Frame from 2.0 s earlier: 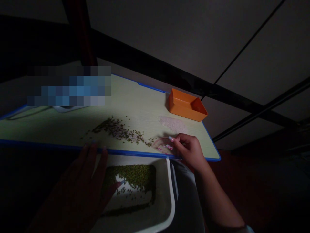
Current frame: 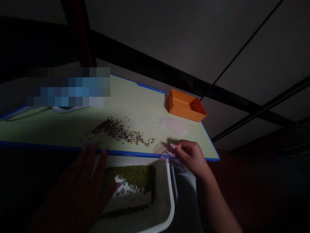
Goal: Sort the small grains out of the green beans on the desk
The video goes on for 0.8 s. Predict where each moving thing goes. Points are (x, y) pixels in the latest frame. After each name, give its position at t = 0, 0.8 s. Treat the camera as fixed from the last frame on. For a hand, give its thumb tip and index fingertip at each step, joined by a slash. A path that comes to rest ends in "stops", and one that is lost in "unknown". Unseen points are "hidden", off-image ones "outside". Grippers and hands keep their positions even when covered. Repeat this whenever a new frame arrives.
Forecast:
clear pink plastic protractor: (164, 151) (168, 141)
right hand: (172, 146)/(178, 156) (175, 135)/(178, 145)

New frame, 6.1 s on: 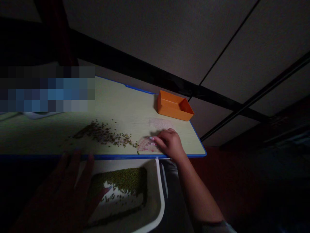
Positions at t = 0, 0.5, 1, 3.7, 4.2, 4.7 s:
clear pink plastic protractor: (147, 145) (149, 148) (160, 132) (144, 148) (146, 147) (140, 149)
right hand: (150, 138)/(155, 143) (152, 139)/(158, 145) (168, 129)/(169, 137) (148, 154)/(143, 147) (153, 152)/(147, 146) (147, 157)/(141, 150)

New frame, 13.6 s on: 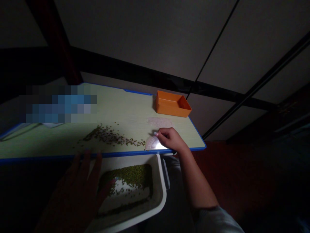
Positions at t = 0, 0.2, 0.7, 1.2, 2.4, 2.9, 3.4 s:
clear pink plastic protractor: (154, 144) (154, 143) (155, 143) (154, 138) (151, 143) (151, 142) (149, 136)
right hand: (154, 134)/(162, 141) (155, 133)/(163, 141) (154, 135)/(163, 141) (156, 131)/(161, 138) (152, 135)/(159, 142) (153, 134)/(159, 141) (154, 130)/(156, 136)

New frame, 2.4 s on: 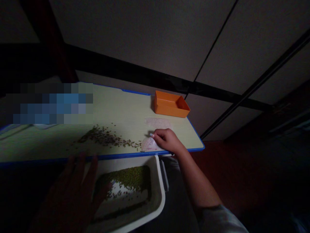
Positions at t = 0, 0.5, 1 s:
clear pink plastic protractor: (150, 144) (150, 143) (147, 137)
right hand: (150, 136)/(157, 143) (152, 135)/(158, 142) (152, 131)/(154, 137)

